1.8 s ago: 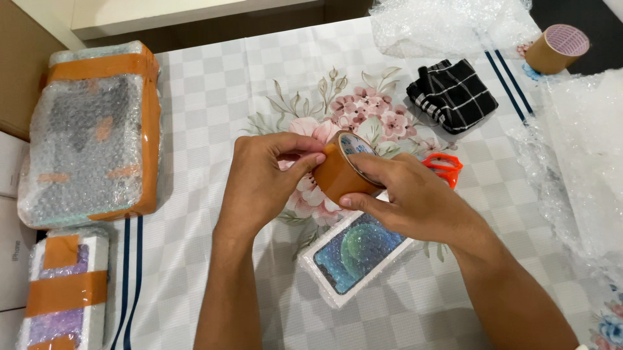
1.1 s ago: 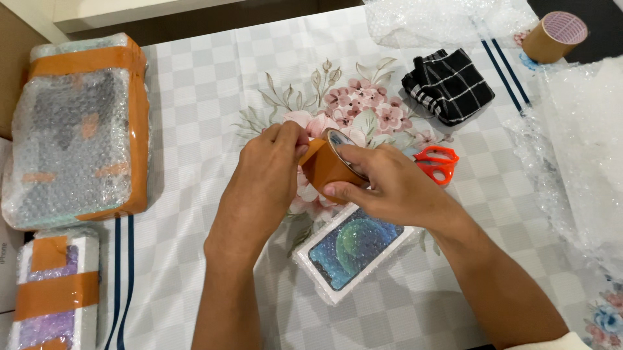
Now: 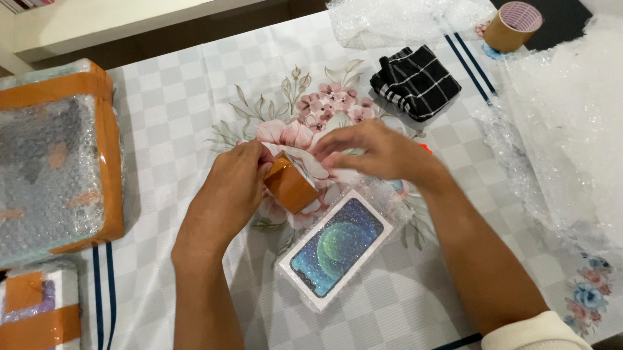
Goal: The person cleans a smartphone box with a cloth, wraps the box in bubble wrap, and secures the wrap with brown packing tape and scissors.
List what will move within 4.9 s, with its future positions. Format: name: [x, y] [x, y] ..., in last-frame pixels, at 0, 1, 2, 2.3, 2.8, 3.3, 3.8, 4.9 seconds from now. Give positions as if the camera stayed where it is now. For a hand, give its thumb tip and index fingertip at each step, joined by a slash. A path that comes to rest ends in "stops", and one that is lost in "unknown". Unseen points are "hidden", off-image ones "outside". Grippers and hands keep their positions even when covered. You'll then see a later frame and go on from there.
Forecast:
brown packing tape roll: [291, 183] [287, 188] [300, 196] [303, 200] [301, 198] [295, 152] stops
red-handled scissors: [425, 149] [362, 149] [351, 160] [343, 164] [344, 164] [367, 133] [371, 138] [373, 143]
cut strip of brown tape: hidden hidden hidden hidden hidden [278, 144] [288, 145] [345, 103]
left hand: [271, 165]/[266, 169] [252, 183]/[262, 183] [265, 196]/[286, 184] [280, 191]/[293, 184] [261, 185]/[285, 176] [259, 145]/[264, 150] [280, 144]/[284, 147] [279, 156]/[270, 115]
right hand: [324, 165]/[314, 156] [394, 168]/[376, 129] [390, 167]/[359, 150] [384, 172]/[352, 159] [383, 169]/[363, 152] [398, 143]/[389, 128] [406, 146]/[393, 147] [354, 102]/[352, 107]

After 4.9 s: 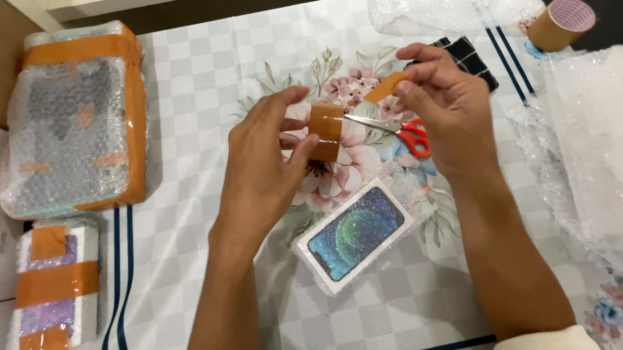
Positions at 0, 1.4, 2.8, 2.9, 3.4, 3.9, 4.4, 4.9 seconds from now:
bubble-wrapped smartphone box: [356, 233] [351, 209] [396, 180] [393, 177] [389, 157] [384, 165] [389, 166] [374, 151]
cut strip of brown tape: [386, 87] [433, 117] [493, 278] [473, 269] [411, 246] [444, 242] [417, 229] [486, 226]
left hand: [313, 137]/[308, 93] [326, 269]/[306, 227] [381, 251]/[354, 197] [376, 249]/[347, 195] [373, 248]/[337, 190] [371, 235]/[332, 185] [377, 232]/[339, 185] [368, 242]/[317, 207]
right hand: [395, 88]/[392, 93] [454, 163]/[455, 112] [503, 269]/[498, 262] [478, 258]/[472, 250] [421, 230]/[413, 223] [451, 246]/[442, 228] [414, 216]/[409, 215] [479, 244]/[496, 212]

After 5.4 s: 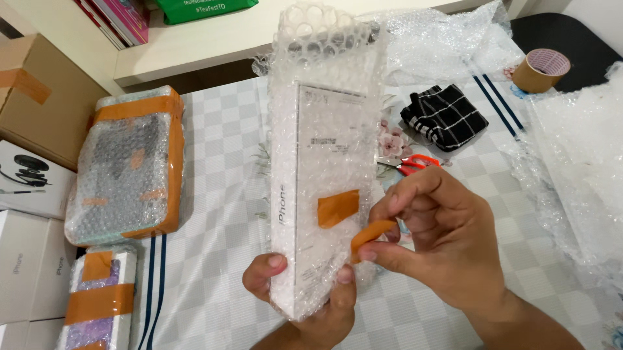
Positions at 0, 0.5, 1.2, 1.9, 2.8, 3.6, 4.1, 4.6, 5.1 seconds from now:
bubble-wrapped smartphone box: [321, 185] [312, 174] [298, 169] [378, 189] [383, 192] [389, 174] [394, 174] [398, 176] [365, 229]
cut strip of brown tape: [371, 236] [350, 209] [324, 215] [397, 221] [403, 230] [371, 210] [369, 211] [377, 217] [380, 276]
left hand: [344, 267]/[284, 269] [335, 247]/[285, 240] [320, 243]/[268, 236] [395, 263]/[350, 254] [396, 262]/[358, 236] [347, 226]/[324, 186] [321, 229]/[318, 153] [295, 207]/[332, 155] [350, 226]/[314, 169]
right hand: [362, 253]/[396, 214] [340, 221]/[393, 199] [336, 224]/[317, 193] [440, 198]/[458, 100] [413, 146]/[452, 98] [520, 100]/[517, 61] [471, 128]/[486, 59] [462, 134]/[486, 60] [358, 196]/[348, 129]

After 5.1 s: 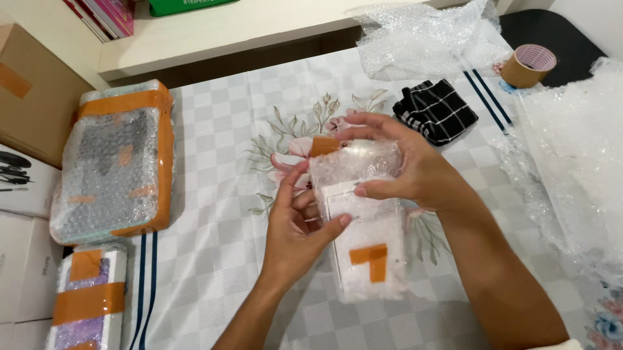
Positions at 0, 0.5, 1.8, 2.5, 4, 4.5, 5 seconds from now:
bubble-wrapped smartphone box: [363, 222] [341, 183] [353, 180] [351, 180] [339, 196] stops
cut strip of brown tape: [378, 268] [354, 223] [360, 226] [364, 224] [344, 222] stops
left hand: [348, 219]/[311, 163] [331, 192]/[282, 148] [346, 199]/[305, 168] [342, 202]/[321, 179] [345, 195]/[328, 180] [331, 193]/[331, 180] [352, 203]/[329, 178]
right hand: [356, 189]/[346, 122] [349, 199]/[359, 131] [373, 212]/[359, 127] [389, 187]/[380, 163] [355, 190]/[341, 168] [352, 180]/[339, 187] [349, 174]/[344, 180]

